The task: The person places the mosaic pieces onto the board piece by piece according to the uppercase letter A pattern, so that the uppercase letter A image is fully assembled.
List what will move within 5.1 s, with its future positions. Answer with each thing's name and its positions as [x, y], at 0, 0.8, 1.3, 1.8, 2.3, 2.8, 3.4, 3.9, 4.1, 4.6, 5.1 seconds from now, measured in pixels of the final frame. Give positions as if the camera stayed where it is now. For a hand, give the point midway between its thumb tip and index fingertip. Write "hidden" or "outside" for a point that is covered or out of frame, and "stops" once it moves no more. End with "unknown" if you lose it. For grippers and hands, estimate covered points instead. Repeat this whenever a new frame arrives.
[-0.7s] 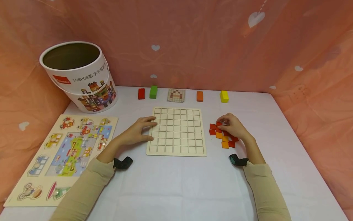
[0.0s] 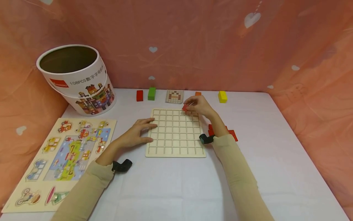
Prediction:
red square mosaic tile: [185, 108] [175, 113] stops
red square mosaic tile: [232, 132] [232, 132] [232, 132] [231, 132] [206, 117] [170, 116] stops
red square mosaic tile: [210, 126] [210, 126] [210, 126] [210, 126] [210, 126] [210, 126] [210, 126] [210, 126] [212, 126] [196, 116] [183, 117]
right hand: [184, 107] [173, 110] [215, 121] [228, 132] [203, 116] [168, 114] [175, 113] [206, 124] [206, 125] [192, 115] [180, 115]

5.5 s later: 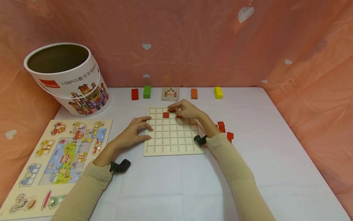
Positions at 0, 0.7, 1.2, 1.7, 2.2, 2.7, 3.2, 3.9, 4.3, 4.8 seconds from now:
red square mosaic tile: [221, 124] [221, 124] [221, 124] [208, 114] [163, 117] [160, 122] stops
right hand: [170, 111] [207, 117] [218, 125] [203, 114] [161, 116] [158, 120] [198, 122] [158, 130] [191, 126] [204, 129]

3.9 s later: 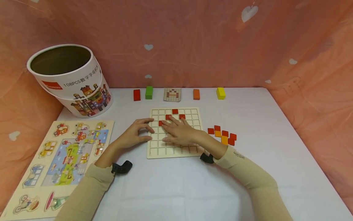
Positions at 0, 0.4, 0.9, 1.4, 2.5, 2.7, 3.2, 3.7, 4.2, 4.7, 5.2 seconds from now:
red square mosaic tile: [211, 131] [211, 131] [211, 131] [208, 129] [162, 128] stops
right hand: [160, 131] [193, 127] [206, 130] [204, 132] [158, 127] [158, 128] [171, 124] [205, 128] [220, 126] [226, 129] [230, 137]

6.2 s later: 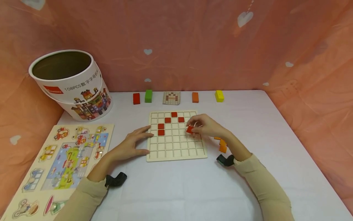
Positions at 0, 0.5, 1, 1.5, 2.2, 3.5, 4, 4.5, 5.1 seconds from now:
red square mosaic tile: [190, 130] [164, 137] [163, 138] stops
red square mosaic tile: [216, 130] [216, 130] [216, 130] [216, 130] [216, 130] [213, 127] [190, 125] stops
right hand: [188, 129] [161, 135] [162, 143] [161, 148] [162, 150] [209, 128] [187, 122] [186, 123] [193, 126]

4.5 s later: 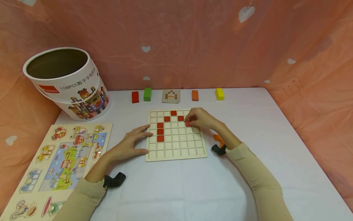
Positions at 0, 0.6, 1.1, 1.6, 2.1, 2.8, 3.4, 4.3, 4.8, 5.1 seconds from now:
red square mosaic tile: hidden hidden hidden hidden [224, 135] [202, 131] [190, 131] stops
right hand: [186, 122] [192, 125] [185, 131] [214, 131] [222, 136] [200, 129] [188, 129] [195, 129] [222, 139] [224, 141]

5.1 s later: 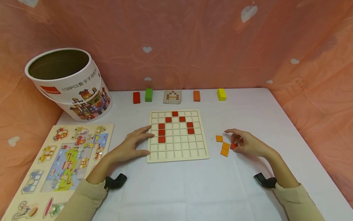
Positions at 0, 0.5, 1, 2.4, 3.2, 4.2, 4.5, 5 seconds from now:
red square mosaic tile: [234, 146] [214, 135] [193, 137] stops
orange square mosaic tile: [219, 139] [219, 139] [219, 139] [219, 139] [202, 129] [169, 133] stops
right hand: [226, 142] [209, 136] [190, 136] [213, 138] [197, 131] [166, 129] [170, 130] [202, 135]

